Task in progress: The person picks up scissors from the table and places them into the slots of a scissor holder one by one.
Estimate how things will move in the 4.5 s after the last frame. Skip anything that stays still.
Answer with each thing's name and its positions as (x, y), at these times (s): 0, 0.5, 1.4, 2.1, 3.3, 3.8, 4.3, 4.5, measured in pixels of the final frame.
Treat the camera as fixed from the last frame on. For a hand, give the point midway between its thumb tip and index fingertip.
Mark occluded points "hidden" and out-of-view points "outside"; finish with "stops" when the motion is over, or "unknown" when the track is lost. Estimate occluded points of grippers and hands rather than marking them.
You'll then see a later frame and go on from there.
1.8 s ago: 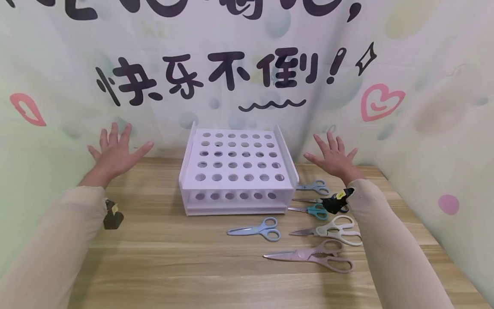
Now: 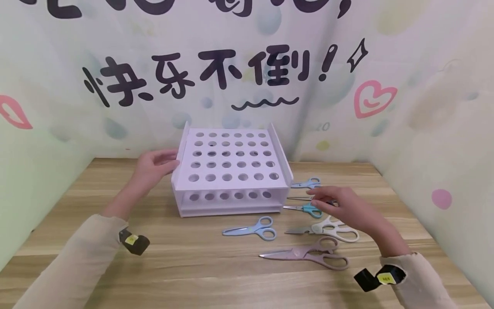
light blue scissors with blade cover: (253, 229) (253, 229) (254, 229) (253, 229) (253, 221) (251, 218) (247, 216) (245, 214)
right hand: (307, 199) (285, 217) (271, 233) (269, 234) (269, 221) (266, 215) (260, 208) (256, 206)

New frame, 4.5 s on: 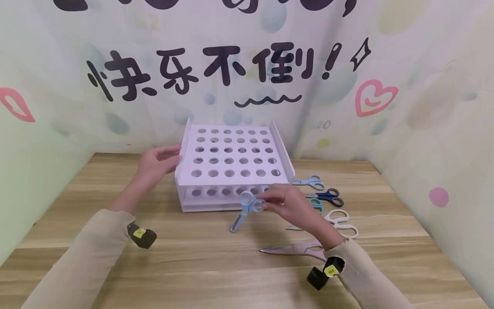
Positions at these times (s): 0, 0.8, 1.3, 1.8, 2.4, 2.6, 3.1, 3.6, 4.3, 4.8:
light blue scissors with blade cover: (247, 209) (254, 177) (259, 161) (267, 148) (276, 140) (277, 140) (275, 150) (271, 155) stops
right hand: (258, 202) (265, 170) (271, 147) (278, 134) (287, 125) (287, 128) (284, 139) (279, 145) (278, 147) (291, 146)

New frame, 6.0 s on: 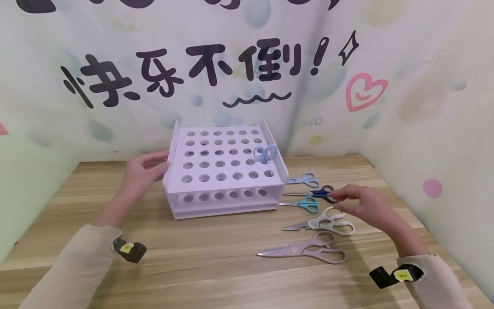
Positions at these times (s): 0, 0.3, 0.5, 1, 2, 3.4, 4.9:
pink kitchen scissors: (300, 249) (300, 249) (300, 249) (300, 249) (302, 249) (302, 249) (290, 227)
right hand: (329, 201) (333, 215) (336, 224) (343, 243) (338, 254) (339, 258) (327, 218)

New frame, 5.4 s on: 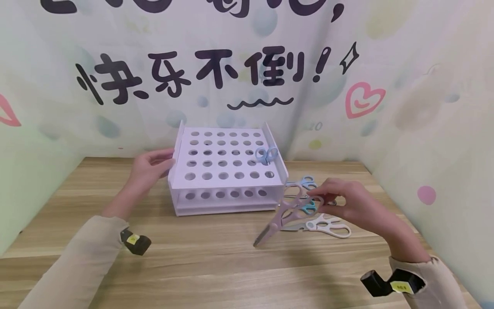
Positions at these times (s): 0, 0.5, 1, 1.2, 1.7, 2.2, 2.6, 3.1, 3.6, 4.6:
pink kitchen scissors: (280, 219) (273, 215) (263, 215) (260, 214) (254, 185) (251, 163) (245, 146) (244, 135) (242, 143) (238, 151)
right hand: (314, 205) (299, 196) (280, 193) (275, 191) (271, 157) (267, 126) (265, 106) (263, 98) (257, 110) (249, 122)

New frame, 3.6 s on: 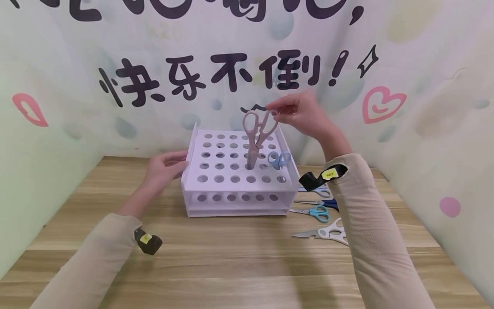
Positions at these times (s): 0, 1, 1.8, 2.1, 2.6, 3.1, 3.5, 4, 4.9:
right hand: (270, 113) (262, 125) (263, 125) (264, 126) (276, 122) (317, 142) (342, 171) (361, 204) (362, 235)

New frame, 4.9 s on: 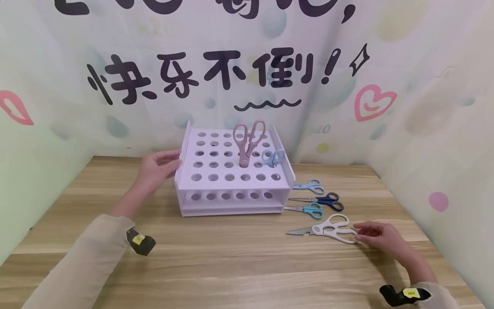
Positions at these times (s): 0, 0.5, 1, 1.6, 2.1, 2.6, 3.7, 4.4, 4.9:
white kitchen scissors: (322, 228) (322, 228) (322, 228) (324, 228) (325, 223) (326, 215) (304, 204) (278, 185) (257, 168)
right hand: (354, 231) (350, 234) (349, 235) (353, 237) (355, 227) (356, 214) (322, 185) (292, 162) (271, 140)

